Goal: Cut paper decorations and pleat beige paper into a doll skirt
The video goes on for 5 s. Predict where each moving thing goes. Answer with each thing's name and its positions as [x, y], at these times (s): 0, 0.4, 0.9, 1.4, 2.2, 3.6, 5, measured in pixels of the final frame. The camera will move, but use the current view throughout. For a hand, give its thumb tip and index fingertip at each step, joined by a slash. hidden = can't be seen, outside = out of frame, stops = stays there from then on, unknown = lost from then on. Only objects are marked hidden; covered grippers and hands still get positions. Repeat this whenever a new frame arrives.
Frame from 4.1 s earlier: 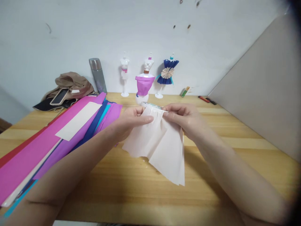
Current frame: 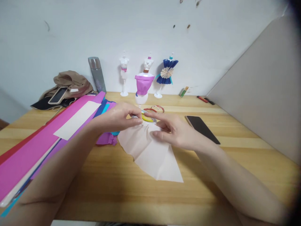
beige pleated paper skirt: [152, 151] [154, 157] [157, 162] [153, 165] [148, 161] [154, 137] [154, 134]
thin white tape roll: [143, 117] [146, 117] [148, 118] [147, 119] [146, 128] hidden hidden
left hand: [141, 120]/[137, 124] [143, 125]/[141, 131] [143, 129]/[144, 136] [142, 131]/[142, 138] [144, 129]/[142, 134] [143, 109]/[141, 112] [134, 120]/[131, 121]
right hand: [153, 134]/[142, 116] [157, 135]/[144, 109] [159, 138]/[145, 109] [159, 140]/[144, 113] [148, 138]/[147, 138] [165, 108]/[174, 116] [167, 101]/[175, 111]

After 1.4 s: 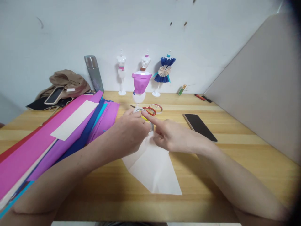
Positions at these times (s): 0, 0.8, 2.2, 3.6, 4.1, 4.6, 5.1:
beige pleated paper skirt: [151, 163] [146, 160] [151, 135] [152, 132] [145, 146] [140, 156] [139, 152]
thin white tape roll: [144, 118] [144, 126] hidden hidden hidden [138, 125] [134, 120]
left hand: [140, 130]/[139, 137] [141, 128]/[140, 133] [140, 108]/[139, 111] [132, 119]/[128, 120] [133, 108]/[133, 111] [139, 130]/[139, 132] [125, 123]/[126, 126]
right hand: [157, 139]/[141, 112] [145, 137]/[145, 137] [162, 106]/[171, 114] [164, 99]/[172, 109] [146, 120]/[154, 130] [145, 119]/[148, 126] [142, 121]/[150, 131]

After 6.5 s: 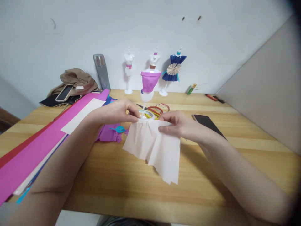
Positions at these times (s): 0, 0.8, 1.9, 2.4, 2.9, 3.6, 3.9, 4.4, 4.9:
beige pleated paper skirt: [155, 146] [159, 158] [162, 146] [161, 145] [161, 144] [158, 140] [157, 141] stops
thin white tape roll: [146, 116] hidden [151, 111] [152, 111] [153, 111] [151, 110] [149, 110] [150, 111] [151, 113]
left hand: [138, 121]/[139, 124] [148, 129]/[139, 130] [147, 118]/[142, 124] [149, 119]/[143, 125] [149, 119]/[140, 125] [146, 117]/[140, 123] [145, 116]/[141, 122] [146, 117]/[141, 123] [147, 119]/[140, 124]
right hand: [157, 131]/[162, 130] [153, 132]/[162, 134] [157, 121]/[158, 124] [158, 120]/[167, 121] [158, 120]/[167, 121] [158, 119]/[166, 120] [159, 120]/[167, 122] [157, 122]/[163, 125] [156, 123]/[164, 125]

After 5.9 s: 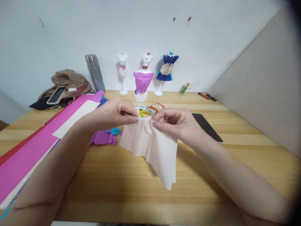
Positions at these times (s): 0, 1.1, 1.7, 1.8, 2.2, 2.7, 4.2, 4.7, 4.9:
beige pleated paper skirt: [152, 146] [152, 146] [157, 138] [158, 141] [151, 147] [148, 148] [149, 155] [175, 125] [176, 124]
thin white tape roll: [144, 113] [146, 116] [147, 117] [147, 117] [148, 118] [146, 118] hidden hidden hidden
left hand: [139, 120]/[133, 126] [141, 125]/[139, 131] [144, 100]/[142, 96] [146, 102]/[144, 102] [144, 119]/[130, 121] [144, 120]/[129, 122] [144, 115]/[132, 123] [156, 114]/[154, 121] [169, 134]/[162, 128]
right hand: [149, 124]/[153, 124] [150, 126]/[154, 117] [160, 112]/[161, 114] [159, 114]/[160, 116] [152, 124]/[151, 124] [149, 125]/[144, 121] unknown

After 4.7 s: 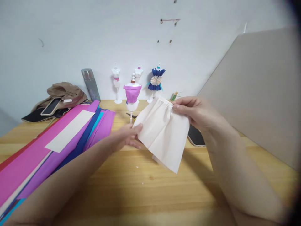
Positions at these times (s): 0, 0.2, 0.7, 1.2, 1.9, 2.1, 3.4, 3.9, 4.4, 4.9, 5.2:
beige pleated paper skirt: [163, 132] [163, 131] [164, 130] [155, 166] [148, 165] [146, 162] [142, 156] [143, 158] stops
thin white tape roll: hidden hidden hidden [139, 133] hidden hidden [133, 123] [134, 125] [136, 126] stops
left hand: [146, 123]/[145, 129] [157, 141]/[153, 136] [144, 155]/[143, 155] [138, 126]/[135, 133] [138, 136]/[126, 138] [137, 134]/[126, 139] [132, 128]/[120, 135] [132, 130]/[120, 137] [132, 132]/[121, 139] stops
right hand: [168, 109]/[171, 109] [171, 106]/[175, 107] [170, 106]/[174, 107] [147, 136]/[149, 139] [140, 137]/[139, 137] [140, 134]/[138, 137] [142, 132]/[147, 136] [142, 132]/[144, 136] [143, 134]/[148, 135] [143, 135]/[150, 135] [143, 135]/[151, 135]

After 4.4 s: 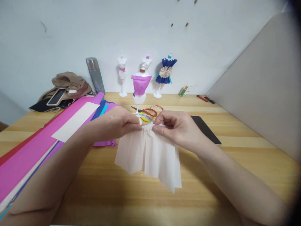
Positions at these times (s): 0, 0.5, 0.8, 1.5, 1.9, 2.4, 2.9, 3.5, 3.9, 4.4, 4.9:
beige pleated paper skirt: [150, 154] [150, 155] [150, 155] [150, 156] [150, 156] [150, 156] [154, 155] [177, 121] [175, 117] [165, 163] [155, 160]
thin white tape roll: [143, 120] [144, 121] [144, 121] [144, 121] [144, 122] [144, 122] [149, 119] [152, 122] [153, 123] [156, 125] [150, 126]
left hand: [140, 126]/[127, 133] [139, 127]/[127, 133] [140, 126]/[128, 133] [140, 126]/[128, 133] [139, 127]/[128, 134] [140, 129]/[128, 136] [143, 114]/[141, 120] [167, 132]/[163, 130] [164, 137]/[154, 148] [150, 120]/[147, 131] [152, 137]/[138, 139]
right hand: [151, 128]/[156, 130] [152, 129]/[159, 130] [151, 129]/[159, 130] [151, 129]/[160, 131] [151, 131]/[160, 130] [151, 131]/[160, 131] [156, 127]/[159, 131] [193, 94]/[193, 97] [190, 94]/[190, 98] [164, 131]/[166, 137] [158, 136]/[150, 137]

